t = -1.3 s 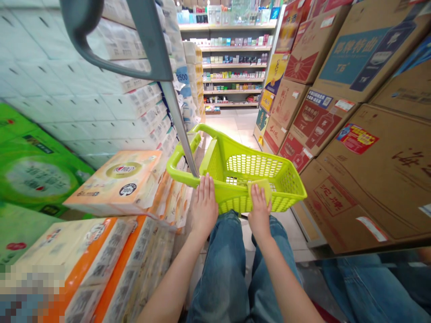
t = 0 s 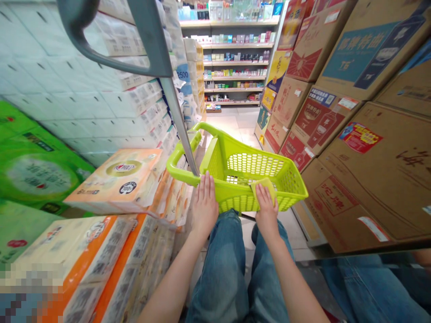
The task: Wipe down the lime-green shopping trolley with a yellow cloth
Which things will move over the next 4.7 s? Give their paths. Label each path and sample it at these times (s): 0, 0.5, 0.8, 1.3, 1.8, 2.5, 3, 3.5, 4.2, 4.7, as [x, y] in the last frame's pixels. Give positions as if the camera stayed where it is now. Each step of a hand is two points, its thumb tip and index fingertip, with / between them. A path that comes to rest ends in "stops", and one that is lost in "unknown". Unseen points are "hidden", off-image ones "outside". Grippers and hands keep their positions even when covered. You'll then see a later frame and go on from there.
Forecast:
yellow cloth: [264, 190] [224, 182] [265, 191] [224, 182] [269, 193] [265, 191] [261, 187] [305, 197] [291, 209] [280, 206]
left hand: [212, 200]/[211, 177] [211, 197]/[212, 176] [213, 200]/[212, 176] [211, 197]/[212, 176] [213, 199]/[212, 176] [214, 199]/[212, 176] [215, 198]/[212, 176] [213, 198]/[222, 177] [242, 204]/[249, 186] [243, 208]/[248, 189]
right hand: [262, 211]/[255, 185] [225, 203]/[215, 178] [263, 211]/[256, 185] [225, 203]/[216, 177] [262, 212]/[256, 185] [261, 210]/[253, 185] [262, 206]/[252, 184] [304, 211]/[297, 191] [286, 228]/[280, 202] [277, 227]/[269, 201]

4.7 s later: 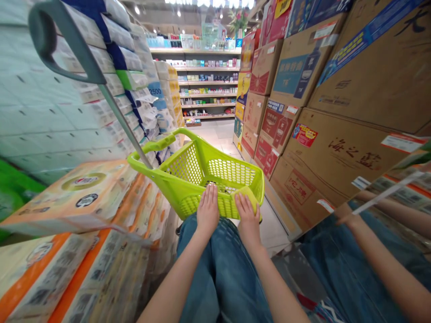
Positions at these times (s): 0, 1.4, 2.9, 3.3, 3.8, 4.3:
lime-green shopping trolley: [207, 177] [200, 177] stops
yellow cloth: [246, 198] [236, 196] [240, 198] [249, 199] [256, 200] [230, 195]
right hand: [245, 218]/[236, 195] [236, 214]/[227, 193] [242, 218]/[231, 195] [245, 213]/[241, 191] [256, 221]/[249, 194] [229, 210]/[221, 192]

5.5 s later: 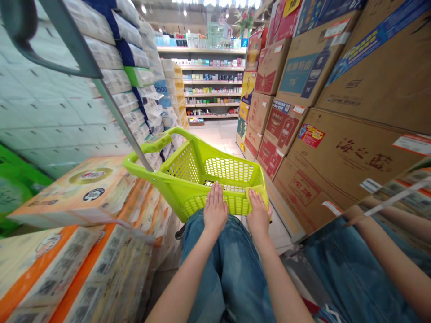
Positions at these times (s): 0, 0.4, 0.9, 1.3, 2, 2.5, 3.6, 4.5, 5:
yellow cloth: [257, 197] [245, 195] [233, 192] [261, 197] [254, 197] [234, 192] [257, 197] [254, 196] [242, 193]
right hand: [253, 211]/[247, 190] [246, 212]/[237, 191] [232, 205]/[226, 188] [260, 213]/[254, 192] [255, 215]/[246, 193] [233, 207]/[226, 189] [258, 214]/[249, 191] [256, 215]/[246, 192] [240, 208]/[233, 189]

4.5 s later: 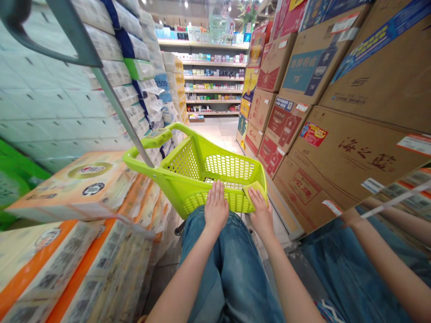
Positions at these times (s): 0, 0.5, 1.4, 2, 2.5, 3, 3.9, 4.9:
yellow cloth: [255, 194] [244, 191] [242, 190] [267, 198] [238, 190] [266, 198] stops
right hand: [257, 212]/[247, 190] [241, 205]/[235, 186] [239, 205]/[232, 186] [266, 215]/[263, 191] [236, 206]/[227, 188] [264, 215]/[259, 192] [267, 215]/[260, 192] [264, 211]/[258, 189]

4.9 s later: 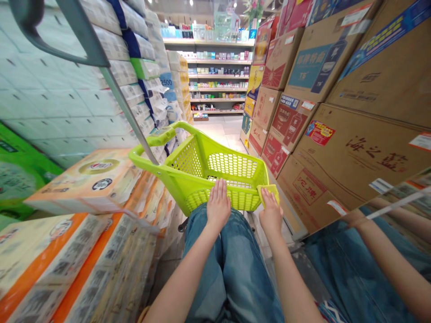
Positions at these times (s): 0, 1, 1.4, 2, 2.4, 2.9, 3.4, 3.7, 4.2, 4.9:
yellow cloth: [269, 196] [255, 191] [249, 190] [238, 189] [265, 195] [238, 188] [271, 196] [237, 188] [270, 195] [253, 190]
right hand: [266, 210]/[261, 188] [253, 208]/[246, 187] [250, 208]/[241, 187] [237, 203]/[230, 185] [266, 213]/[259, 190] [238, 204]/[230, 186] [269, 212]/[265, 189] [238, 203]/[231, 184] [269, 212]/[265, 188] [255, 210]/[247, 187]

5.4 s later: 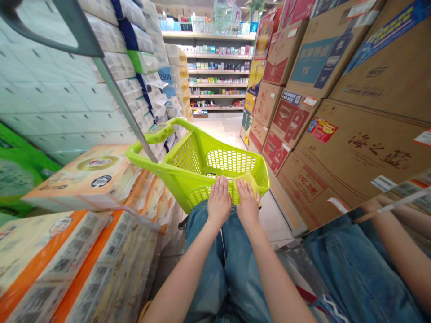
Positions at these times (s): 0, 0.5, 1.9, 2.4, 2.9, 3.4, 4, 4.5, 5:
lime-green shopping trolley: [207, 166] [207, 166] [208, 161] [219, 152] [224, 160] [228, 170] [225, 170] stops
yellow cloth: [246, 185] [266, 190] [264, 176] [241, 178] [235, 192] [254, 203] [254, 201] [255, 200] [228, 204]
left hand: [228, 195]/[226, 178] [228, 194]/[226, 178] [233, 184]/[228, 168] [218, 164]/[211, 156] [204, 176]/[203, 163] [205, 186]/[205, 170] [203, 190]/[202, 170] [210, 214]/[212, 197] [209, 221]/[210, 201]
right hand: [244, 200]/[239, 180] [265, 207]/[260, 185] [268, 190]/[259, 175] [242, 189]/[234, 176] [239, 205]/[227, 190] [258, 219]/[245, 202] [258, 218]/[244, 200] [263, 219]/[245, 200] [229, 220]/[217, 204]

